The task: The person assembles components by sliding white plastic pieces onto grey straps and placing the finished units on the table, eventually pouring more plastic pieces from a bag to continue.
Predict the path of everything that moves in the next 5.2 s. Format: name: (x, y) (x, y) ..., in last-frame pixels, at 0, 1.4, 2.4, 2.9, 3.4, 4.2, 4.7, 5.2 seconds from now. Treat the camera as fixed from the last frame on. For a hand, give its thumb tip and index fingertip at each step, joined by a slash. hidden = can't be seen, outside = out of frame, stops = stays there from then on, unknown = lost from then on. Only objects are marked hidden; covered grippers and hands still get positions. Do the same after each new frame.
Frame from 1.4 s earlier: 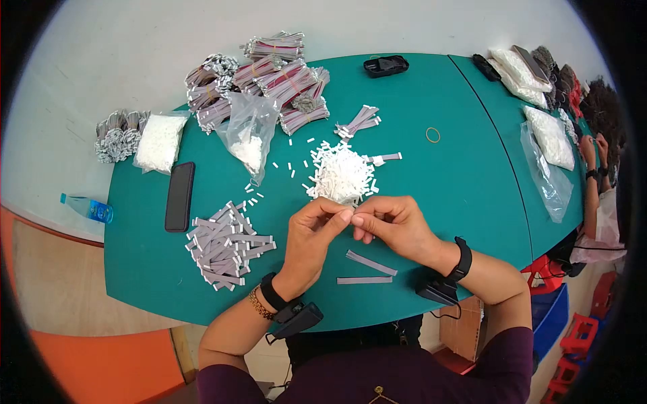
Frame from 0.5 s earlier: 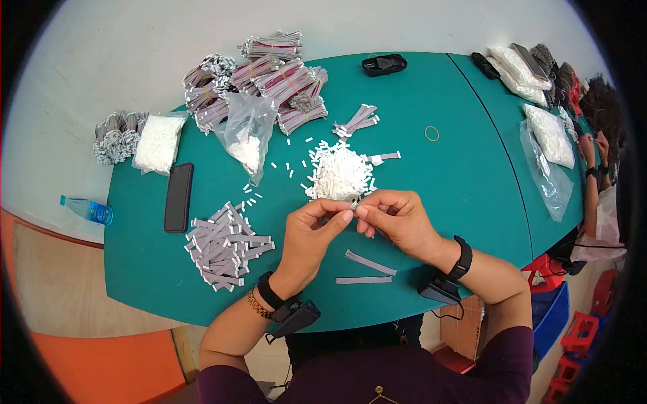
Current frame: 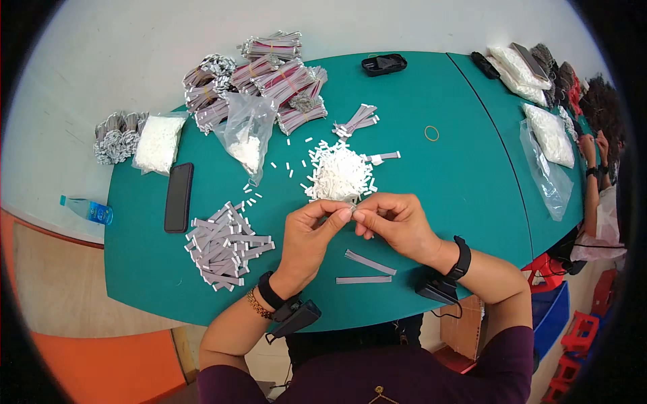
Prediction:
left hand: (348, 212)/(351, 208) (331, 220)/(330, 209) (341, 213)/(348, 200) (339, 209)/(340, 200) (338, 208)/(340, 201) (340, 211)/(345, 204) (341, 213)/(350, 208) (342, 215)/(351, 210)

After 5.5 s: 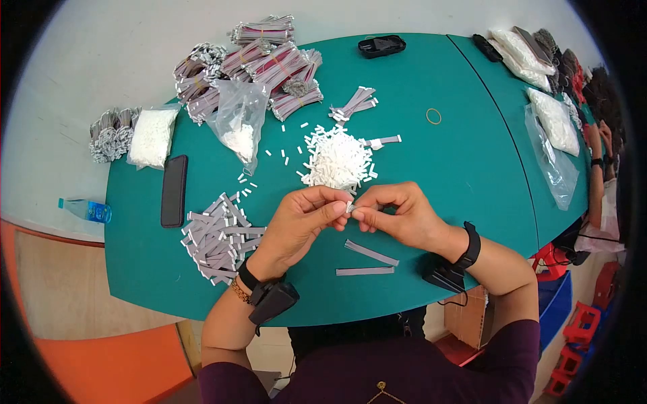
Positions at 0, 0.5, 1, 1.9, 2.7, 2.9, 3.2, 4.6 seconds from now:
left hand: (341, 205)/(349, 199) (342, 206)/(351, 201) (343, 208)/(351, 202) (345, 209)/(351, 205) (349, 215)/(351, 208) stops
right hand: (359, 216)/(357, 219) (358, 216)/(358, 221) (357, 215)/(358, 223) (358, 215)/(360, 224) (358, 217)/(367, 229) stops

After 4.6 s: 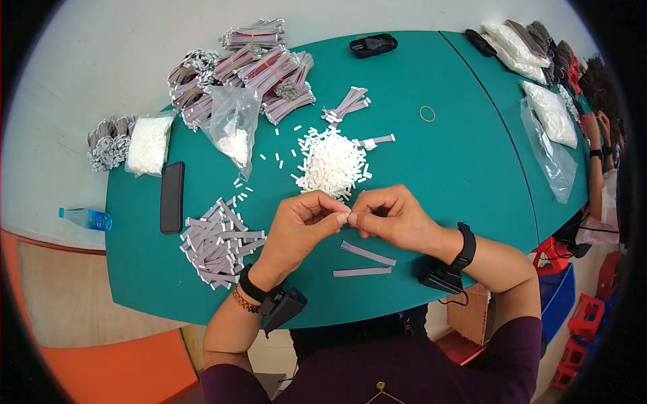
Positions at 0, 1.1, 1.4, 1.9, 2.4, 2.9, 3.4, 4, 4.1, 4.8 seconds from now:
grey fabric strap: (350, 214) (346, 209) (347, 210) (349, 215) (347, 209) (346, 208) (359, 196) (367, 190) (365, 201) (353, 220)
small white plastic piece: (347, 217) (343, 209) (343, 209) (345, 214) (343, 208) (336, 205) (327, 197) (357, 221) (366, 231) (365, 242)
left hand: (343, 217)/(344, 213) (341, 211)/(343, 203) (340, 214)/(344, 201) (343, 220)/(348, 208) (340, 213)/(345, 201) (331, 204)/(337, 194) (328, 199)/(326, 189) (355, 224)/(352, 204) (347, 215)/(345, 193) (339, 206)/(342, 205)
right hand: (353, 218)/(358, 230) (350, 210)/(355, 224) (350, 211)/(353, 223) (352, 219)/(354, 229) (350, 212)/(352, 224) (351, 212)/(352, 224) (356, 199)/(356, 203) (370, 177)/(366, 184) (365, 188)/(360, 196) (351, 211)/(347, 218)

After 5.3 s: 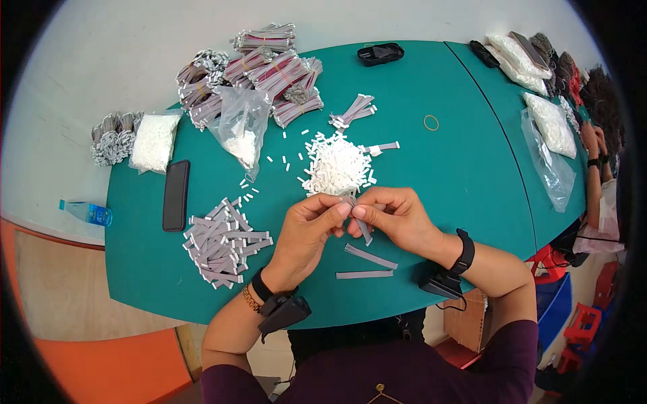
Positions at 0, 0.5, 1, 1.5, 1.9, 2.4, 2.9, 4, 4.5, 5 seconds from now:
grey fabric strap: (360, 221) (361, 226) (364, 230) (363, 229) (371, 226) (371, 224) (370, 224) (359, 215) (385, 193) (383, 191)
small white plastic piece: (369, 242) (373, 248) (378, 248) (378, 245) (387, 242) (388, 242) (386, 242) (371, 233) hidden hidden
left hand: (344, 206)/(351, 207) (348, 210)/(351, 202) (349, 210)/(352, 207) (347, 210)/(348, 207) (345, 205)/(353, 204) (339, 198)/(351, 201) (347, 210)/(350, 204) (348, 206)/(351, 201) (370, 233)/(370, 221) (367, 217)/(368, 203)
right hand: (359, 211)/(353, 219) (357, 215)/(354, 226) (357, 219)/(357, 228) (356, 215)/(350, 219) (359, 213)/(357, 222) (360, 210)/(359, 218) (359, 212)/(359, 220) (360, 210)/(357, 217) (393, 192)/(388, 197) (391, 189)/(385, 193)

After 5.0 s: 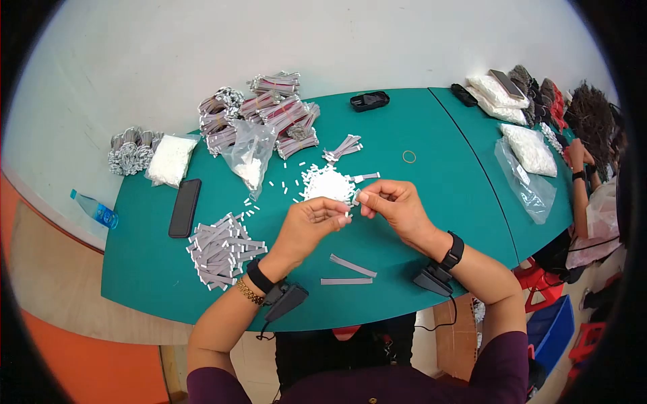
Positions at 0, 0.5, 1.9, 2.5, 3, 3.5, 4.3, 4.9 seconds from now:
grey fabric strap: (358, 198) (345, 213) (343, 219) (344, 219) (345, 219) (344, 219) (346, 220) (344, 229)
small white plastic piece: (347, 214) (335, 212) (336, 221) (338, 223) (339, 223) (340, 225) stops
left hand: (346, 220)/(347, 211) (329, 215)/(337, 207) (332, 221)/(339, 216) (333, 222)/(341, 218) (334, 224)/(342, 219) (335, 224)/(342, 220) (338, 229)/(343, 220) (334, 232)/(340, 224)
right hand: (364, 196)/(359, 200) (350, 216)/(347, 221) (347, 226)/(345, 231) (346, 227)/(346, 232) (347, 226)/(347, 233) (347, 226)/(347, 233) (347, 226)/(351, 235) (346, 231)/(345, 238)

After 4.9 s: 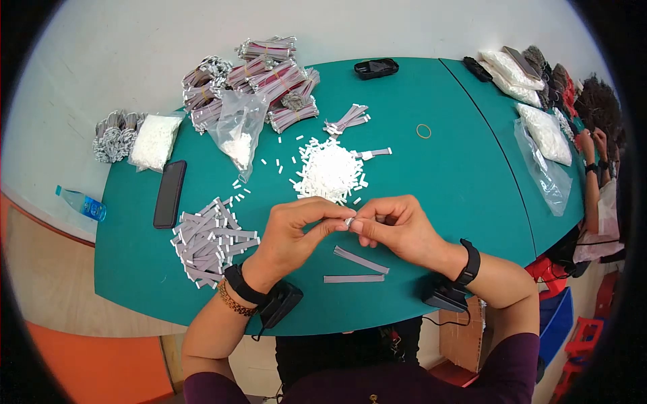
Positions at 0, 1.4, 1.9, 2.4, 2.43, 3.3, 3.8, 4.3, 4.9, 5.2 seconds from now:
grey fabric strap: (354, 221) (356, 211) (356, 215) (299, 191) (265, 202) hidden hidden hidden hidden hidden
grey fabric strap: (361, 261) (361, 261) (361, 261) (361, 261) (361, 261) (352, 230) (357, 226) (364, 215) (361, 216) (361, 220)
small white plastic piece: hidden hidden hidden (341, 198) (302, 207) hidden hidden hidden hidden hidden
small white plastic piece: (349, 221) (349, 213) (352, 214) (260, 187) (229, 200) hidden hidden hidden hidden hidden
left hand: (341, 225)/(348, 214) (343, 218)/(350, 207) (348, 221)/(354, 209) (251, 204)/(252, 189) (231, 211)/(232, 197) (194, 237)/(196, 217) (347, 223)/(345, 219) (349, 206)/(352, 208) stops
right hand: (356, 224)/(355, 232) (359, 219)/(357, 233) (360, 219)/(359, 234) (359, 223)/(364, 229) (357, 239)/(364, 238) (360, 238)/(361, 242) (360, 224)/(359, 230) (362, 209)/(357, 217) (358, 207)/(351, 216) (357, 212)/(351, 220)

